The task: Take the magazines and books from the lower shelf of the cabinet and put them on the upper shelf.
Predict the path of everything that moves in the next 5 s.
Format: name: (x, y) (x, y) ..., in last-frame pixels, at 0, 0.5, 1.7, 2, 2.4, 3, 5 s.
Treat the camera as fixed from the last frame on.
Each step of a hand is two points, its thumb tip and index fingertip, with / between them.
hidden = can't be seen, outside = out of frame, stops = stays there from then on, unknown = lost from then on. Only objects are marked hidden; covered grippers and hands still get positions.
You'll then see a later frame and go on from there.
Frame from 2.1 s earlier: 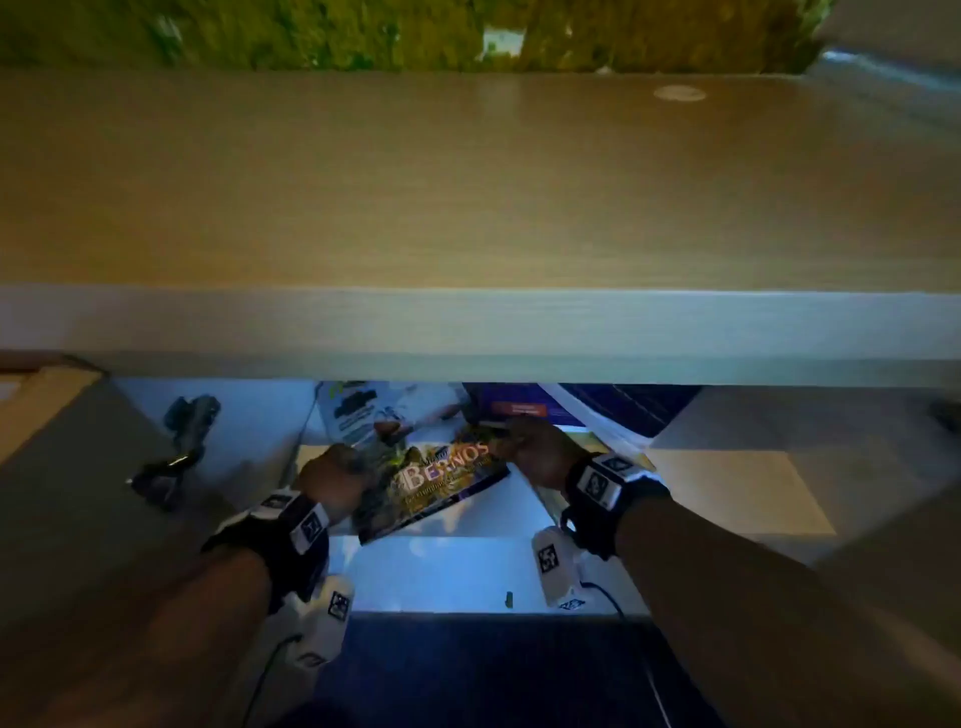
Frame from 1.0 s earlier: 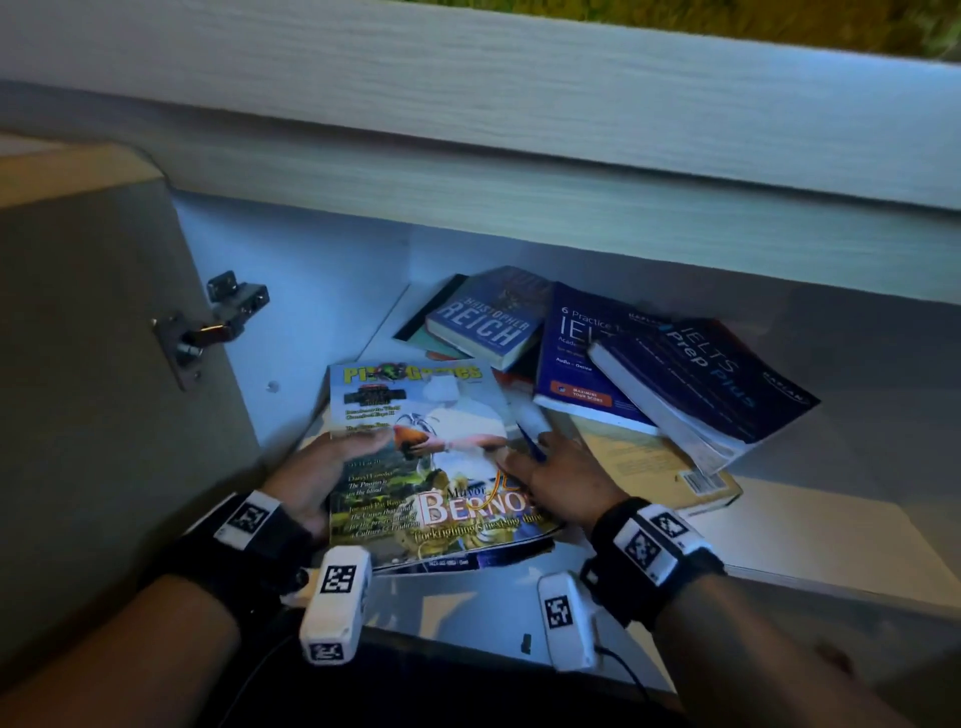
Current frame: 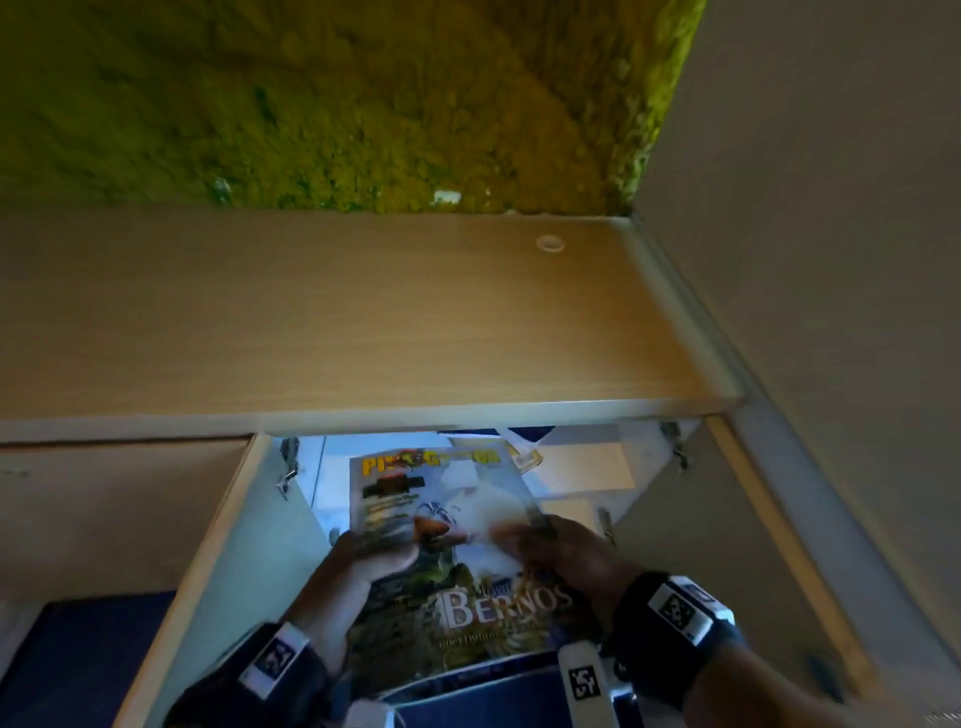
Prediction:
Bernos magazine stack: (458, 548) (568, 355) (589, 325) stops
purple IELTS book stack: (522, 435) (522, 435) (522, 435) (522, 435) (525, 418) (507, 429) (470, 380)
left hand: (428, 553)/(439, 537) (546, 339)/(509, 322) (498, 468)/(507, 464) (473, 470)/(474, 474) (464, 419)/(455, 422) (451, 414)/(453, 424) (435, 379)/(442, 394)
right hand: (506, 548)/(495, 541) (634, 349)/(627, 339) (580, 446)/(574, 456) (552, 463)/(553, 463) (543, 412)/(552, 434) (530, 418)/(530, 408) (529, 374)/(521, 355)

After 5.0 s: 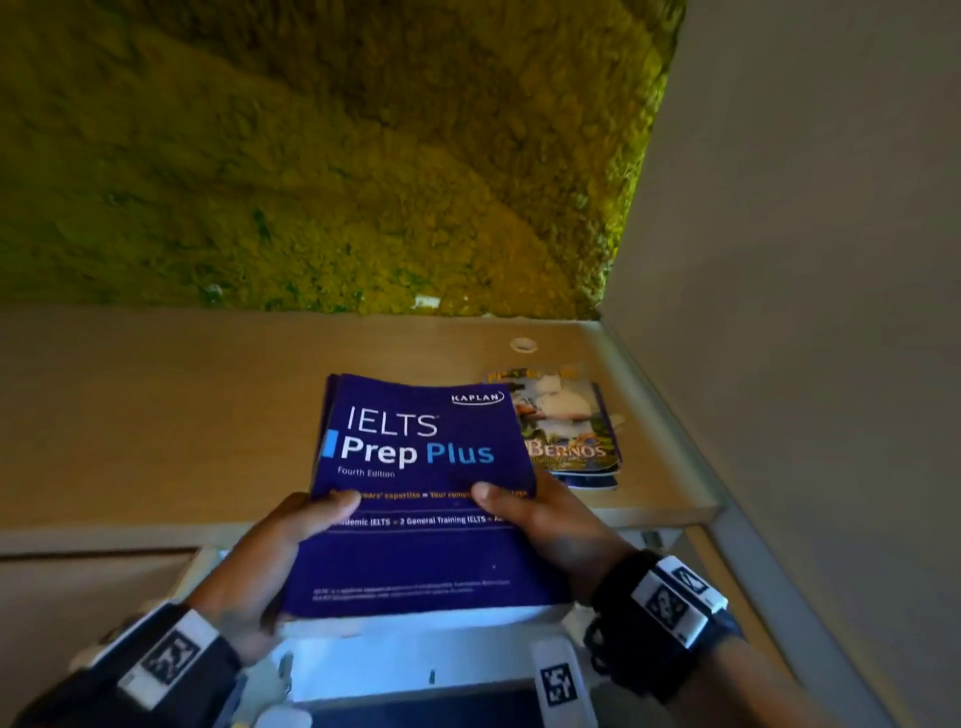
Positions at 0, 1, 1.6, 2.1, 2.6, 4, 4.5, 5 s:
purple IELTS book stack: (425, 492) (419, 396) stops
blue Christopher Reich book: hidden hidden (385, 492) (385, 492) (385, 492) (466, 498) (498, 508) (529, 517)
rainbow LGBTQ+ book: hidden hidden (503, 527) (503, 527) (514, 515) (533, 505) (533, 505) hidden
left hand: (374, 500)/(388, 512) (371, 422)/(362, 430) (431, 559)/(428, 565) (478, 524)/(478, 513) (507, 545)/(513, 529) unknown
right hand: (477, 491)/(473, 469) (476, 429)/(473, 436) (490, 576)/(500, 580) (514, 516)/(518, 523) (521, 507)/(523, 519) (487, 502)/(485, 499) unknown

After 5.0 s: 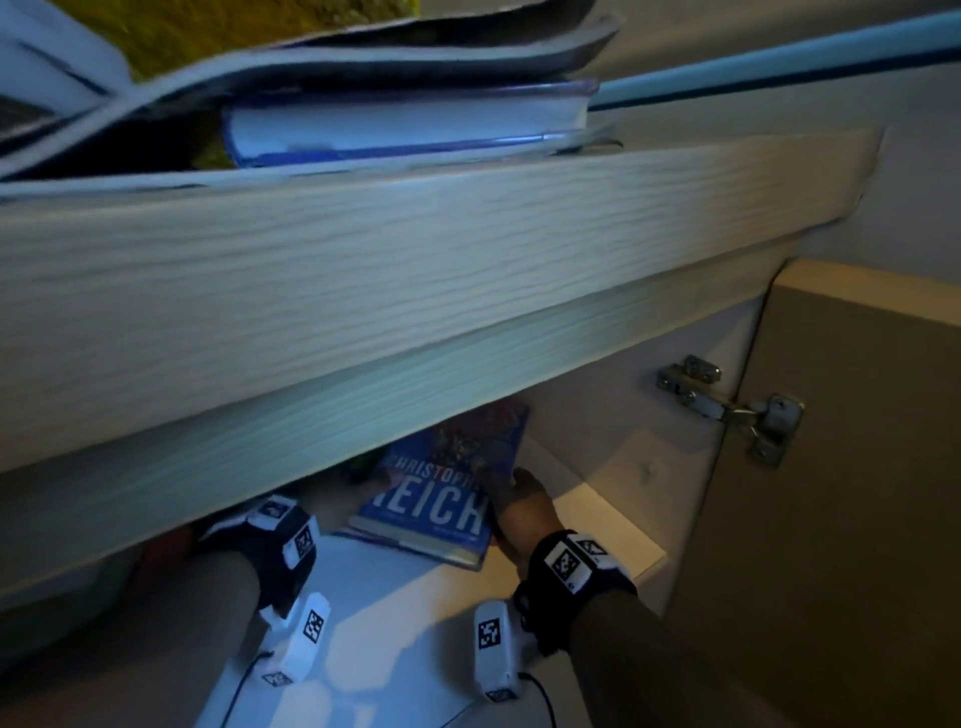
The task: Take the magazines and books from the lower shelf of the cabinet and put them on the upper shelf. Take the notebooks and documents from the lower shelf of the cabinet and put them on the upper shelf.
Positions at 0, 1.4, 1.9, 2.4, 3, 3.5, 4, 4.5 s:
mint green STORA book bundle: hidden hidden hidden hidden hidden hidden (16, 589) (65, 565)
dark green folder: (217, 523) (217, 523) (217, 523) (217, 523) (217, 523) (217, 523) (217, 523) (242, 504)

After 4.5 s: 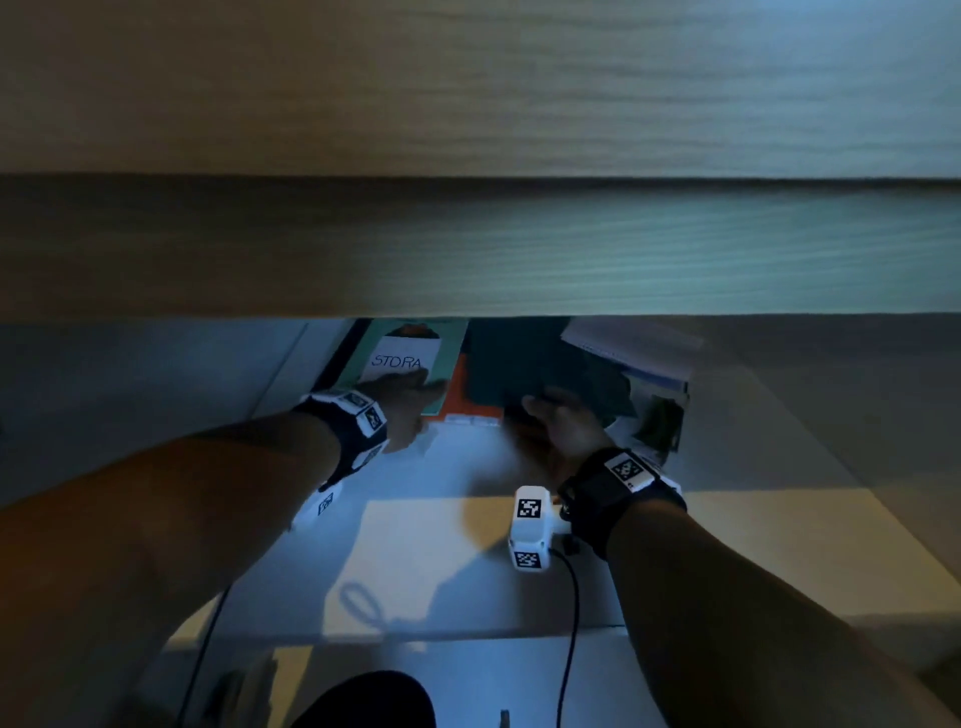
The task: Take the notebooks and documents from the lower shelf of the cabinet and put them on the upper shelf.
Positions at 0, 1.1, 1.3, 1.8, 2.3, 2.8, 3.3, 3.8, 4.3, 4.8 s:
mint green STORA book bundle: (402, 360) (431, 428) (436, 431) (429, 428) (444, 466) (413, 555) outside hidden hidden hidden
dark green folder: (533, 363) (576, 376) (574, 388) (557, 399) (480, 387) (413, 441) (355, 555) hidden hidden hidden
left hand: (420, 419)/(444, 379) (390, 410)/(363, 408) (388, 408)/(372, 405) (384, 411)/(363, 413) (402, 359)/(393, 393) (366, 424)/(372, 415) (254, 555)/(277, 525) unknown
right hand: (516, 406)/(518, 406) (568, 411)/(574, 413) (546, 426)/(545, 428) (535, 469)/(554, 410) (470, 453)/(465, 420) (521, 419)/(550, 434) (547, 523)/(510, 489) unknown

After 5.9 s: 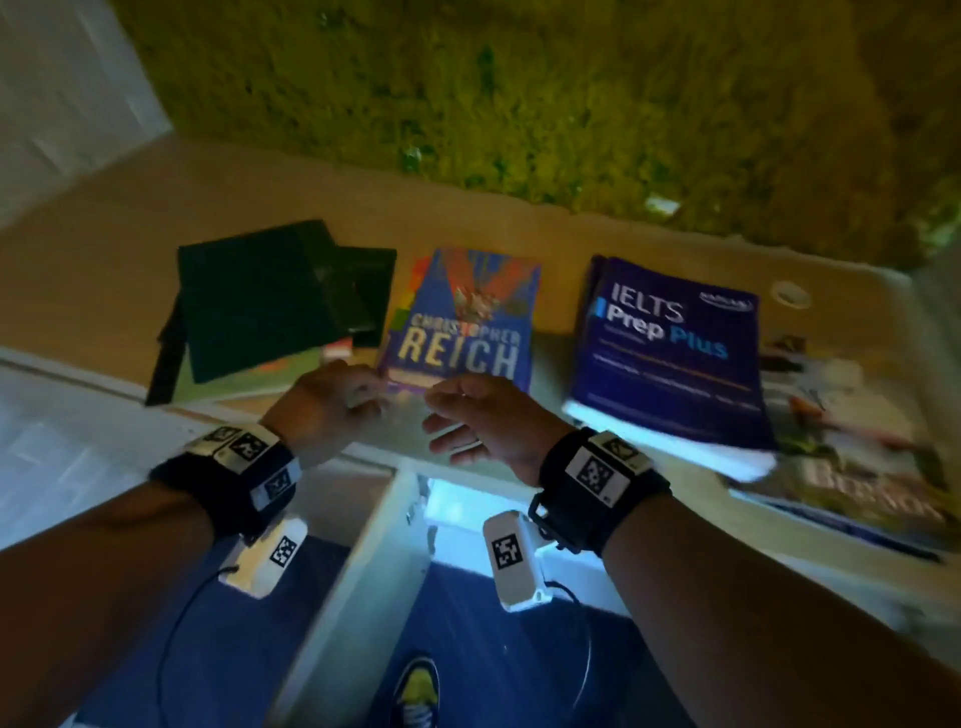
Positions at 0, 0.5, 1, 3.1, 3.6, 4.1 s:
blue mountain-cover notebook: (576, 368) (576, 368) (576, 368) (566, 432) (612, 482) (628, 484)
Meat Dishes cookbook stack: (662, 479) (662, 479) (662, 479) (635, 552) (641, 584) (641, 584)
folded white papers: (722, 452) (722, 452) (722, 452) (712, 485) (721, 484) (726, 482)
left hand: (384, 408)/(393, 395) (590, 588)/(581, 585) (617, 491)/(607, 467) (567, 453)/(567, 446) (616, 499)/(599, 482) (624, 505)/(610, 498)
right hand: (429, 397)/(423, 406) (648, 598)/(648, 605) (663, 513)/(684, 492) (644, 515)/(682, 503) (712, 505)/(741, 494) (700, 519)/(720, 522)

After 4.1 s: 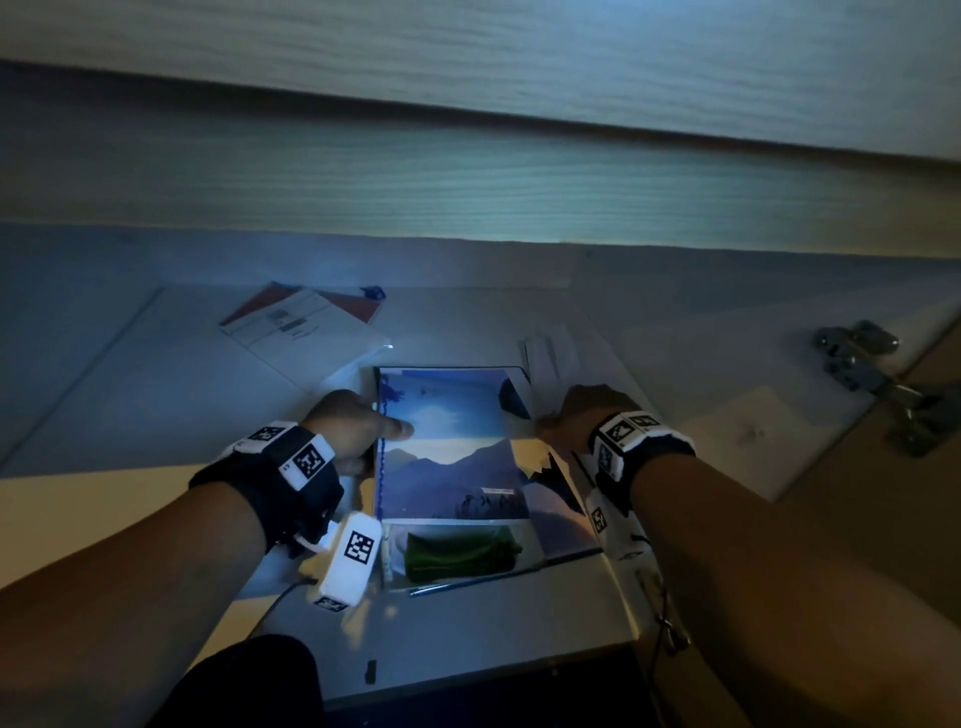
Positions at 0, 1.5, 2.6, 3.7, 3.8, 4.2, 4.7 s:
blue mountain-cover notebook: (447, 443) (421, 442) outside hidden hidden hidden hidden
folded white papers: (559, 368) (531, 320) (154, 619) hidden hidden hidden hidden
left hand: (410, 436)/(387, 436) (377, 416)/(375, 422) outside/(7, 664) unknown
right hand: (537, 417)/(568, 418) (557, 313)/(552, 305) (256, 679)/(405, 578) unknown

